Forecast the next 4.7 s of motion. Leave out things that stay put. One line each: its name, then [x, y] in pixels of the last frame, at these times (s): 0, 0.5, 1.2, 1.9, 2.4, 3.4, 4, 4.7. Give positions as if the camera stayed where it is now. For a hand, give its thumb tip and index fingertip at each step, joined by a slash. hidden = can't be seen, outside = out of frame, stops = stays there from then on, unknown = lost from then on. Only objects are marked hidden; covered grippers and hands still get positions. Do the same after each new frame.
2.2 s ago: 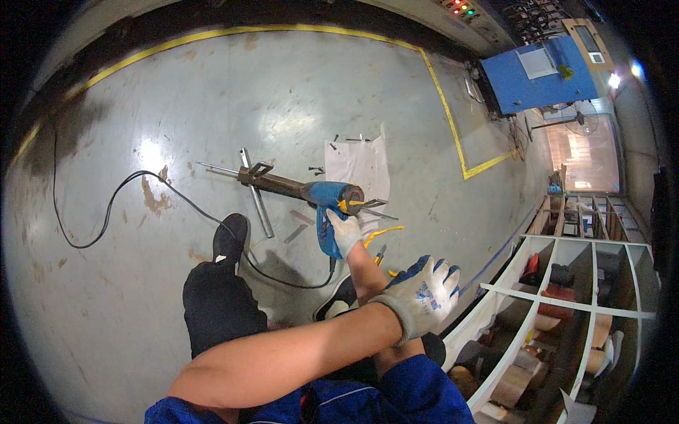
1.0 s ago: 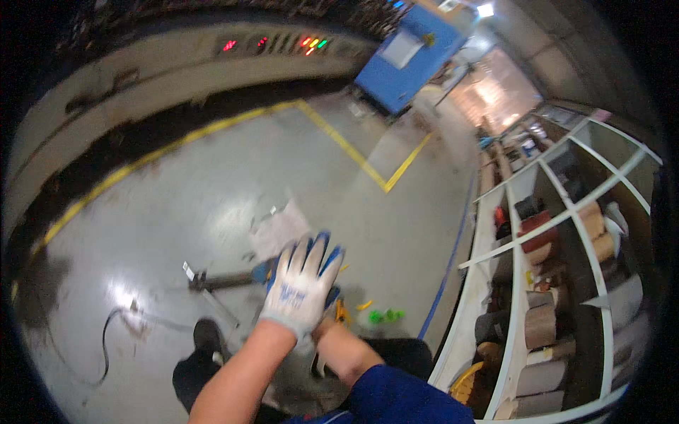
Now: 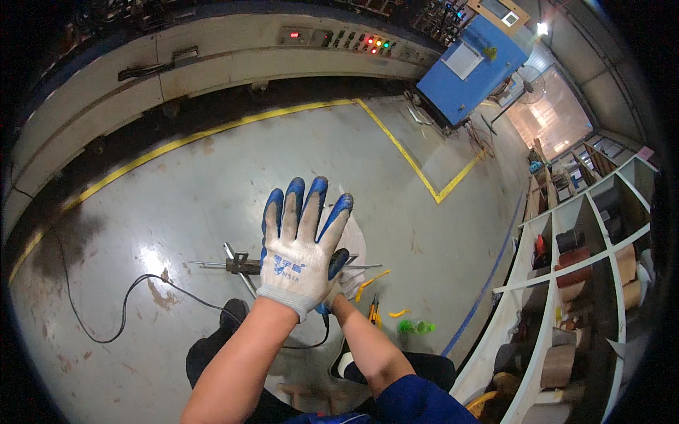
blue corded heat gun: [321, 308] [322, 303] [314, 295] [319, 297] [316, 298] [321, 300] [319, 300] [308, 263]
left hand: [343, 256]/[345, 199] [346, 261]/[337, 202] [337, 271]/[335, 236] [341, 259]/[325, 250] [344, 260]/[325, 255] [353, 273]/[334, 259] [345, 288]/[339, 259] [318, 308]/[300, 280]
right hand: [307, 277]/[308, 280] [309, 278]/[312, 273] [300, 272]/[306, 269] [307, 283]/[311, 282] [307, 276]/[310, 279] [309, 266]/[310, 268] [311, 265]/[310, 268] [293, 271]/[290, 276]

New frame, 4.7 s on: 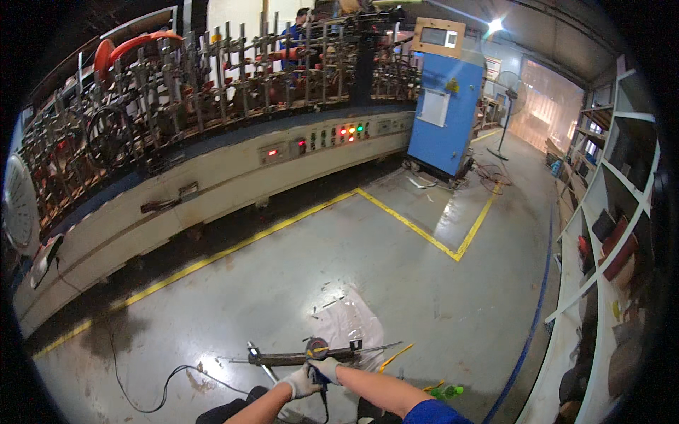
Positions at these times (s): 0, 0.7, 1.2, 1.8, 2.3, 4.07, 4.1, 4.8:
blue corded heat gun: [317, 351] [299, 360] [295, 353] [306, 350] [308, 348] [317, 346] [317, 346] [294, 348]
left hand: [324, 388]/[310, 366] [310, 386]/[298, 373] [297, 379]/[294, 371] [305, 375]/[300, 367] [306, 374]/[303, 366] [314, 370]/[310, 361] [313, 370]/[309, 361] [293, 374]/[288, 366]
right hand: [306, 359]/[307, 364] [308, 382]/[310, 376] [343, 399]/[347, 398] [342, 398]/[346, 398] [342, 397]/[346, 398] [343, 394]/[345, 393] stops

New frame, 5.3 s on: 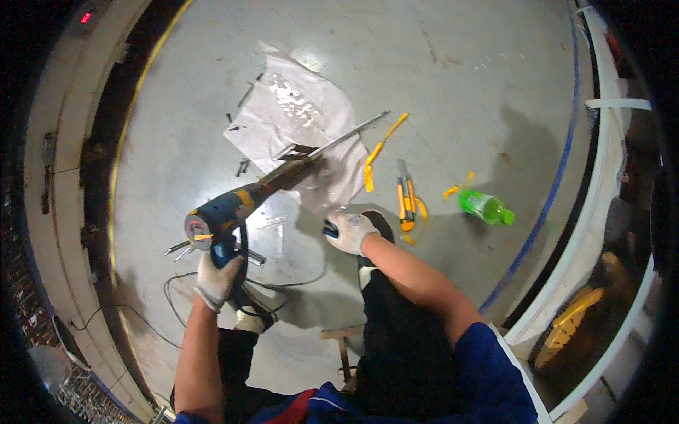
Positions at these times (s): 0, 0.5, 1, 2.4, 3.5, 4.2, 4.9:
blue corded heat gun: [223, 214] [218, 215] [227, 212] [235, 181] [234, 205] [305, 198] [274, 201]
left hand: [235, 258]/[227, 245] [234, 260]/[225, 248] [248, 249]/[235, 238] [262, 209]/[254, 203] [266, 269]/[246, 238] outside/[262, 422] outside/[226, 413]
right hand: [325, 232]/[328, 224] [348, 216]/[351, 204] [396, 211]/[420, 192] [236, 289]/[250, 244] [241, 242]/[250, 233] [306, 228]/[317, 206] [277, 229]/[286, 202]

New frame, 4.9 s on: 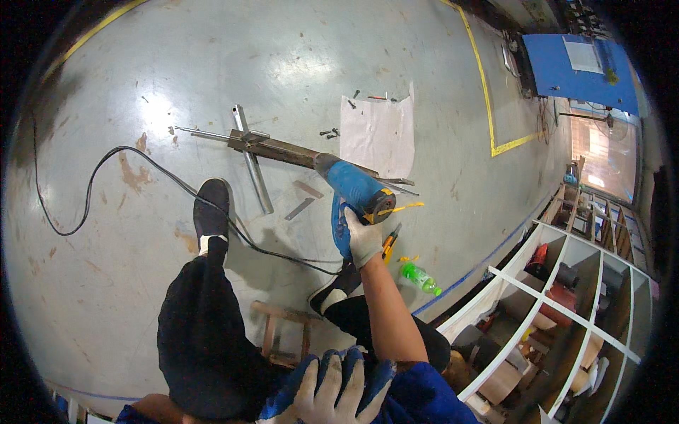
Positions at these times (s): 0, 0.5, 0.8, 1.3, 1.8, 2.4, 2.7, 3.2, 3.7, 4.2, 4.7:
blue corded heat gun: [358, 190] [344, 186] [344, 185] [343, 182] [340, 179] [329, 168] [339, 164] [342, 164] [348, 169] [331, 173] [348, 178]
left hand: [374, 395]/[373, 366] [369, 393]/[372, 369] [372, 394]/[378, 368] [372, 395]/[382, 366] [340, 365]/[361, 333] [332, 278]/[340, 244] [319, 288]/[326, 244] [321, 285]/[325, 240] [325, 286]/[331, 242] [311, 294]/[314, 251] [322, 295]/[321, 255]
right hand: [345, 209]/[358, 197] [332, 208]/[352, 191] [334, 207]/[350, 192] [331, 205]/[346, 192] [331, 199]/[342, 189] [333, 181]/[346, 185] [326, 182]/[343, 182] [327, 181]/[336, 182] [333, 183]/[346, 177] [316, 186]/[328, 188] [332, 189]/[343, 193]

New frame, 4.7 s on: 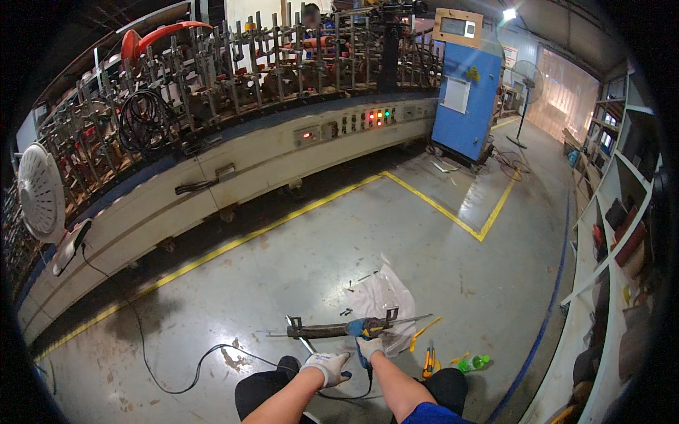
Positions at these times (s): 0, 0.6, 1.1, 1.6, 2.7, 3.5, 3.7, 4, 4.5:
blue corded heat gun: [365, 329] [361, 331] [370, 328] [373, 329] [372, 329] [374, 330] [375, 330] [372, 331] [379, 330]
right hand: [356, 338]/[371, 340] [354, 340]/[364, 343] [360, 337]/[374, 338] [364, 337]/[375, 340] [364, 338]/[372, 342] [366, 338]/[375, 342] [367, 339]/[376, 344] [363, 338]/[374, 344] [370, 339]/[380, 343]

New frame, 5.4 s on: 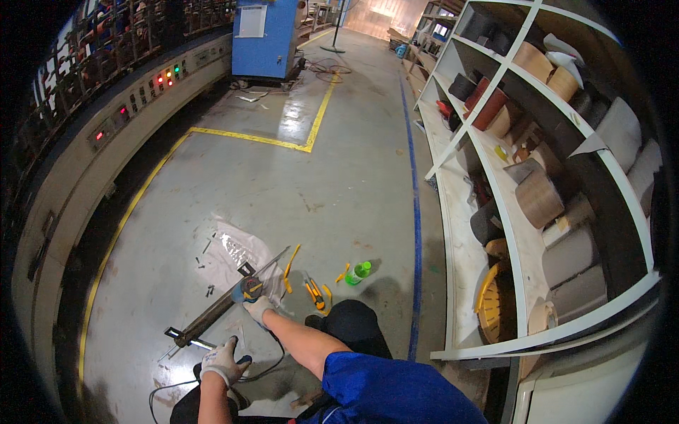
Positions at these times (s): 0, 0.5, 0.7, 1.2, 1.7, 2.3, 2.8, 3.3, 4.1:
blue corded heat gun: [248, 289] [254, 286] [254, 286] [247, 286] [237, 286] [212, 288] [207, 295] [256, 282] [251, 287]
left hand: [248, 363]/[233, 341] [254, 361]/[238, 338] [253, 361]/[237, 338] [241, 358]/[224, 339] [215, 327]/[206, 305] [309, 324]/[323, 306] [296, 324]/[311, 303] [295, 366]/[296, 340] [242, 386]/[224, 363]
right hand: [243, 304]/[254, 302] [247, 299]/[256, 297] [248, 300]/[257, 298] [245, 302]/[252, 296] [234, 303]/[241, 299] [226, 316]/[232, 312] [225, 325]/[232, 317] [257, 301]/[266, 293] [259, 299]/[259, 291]

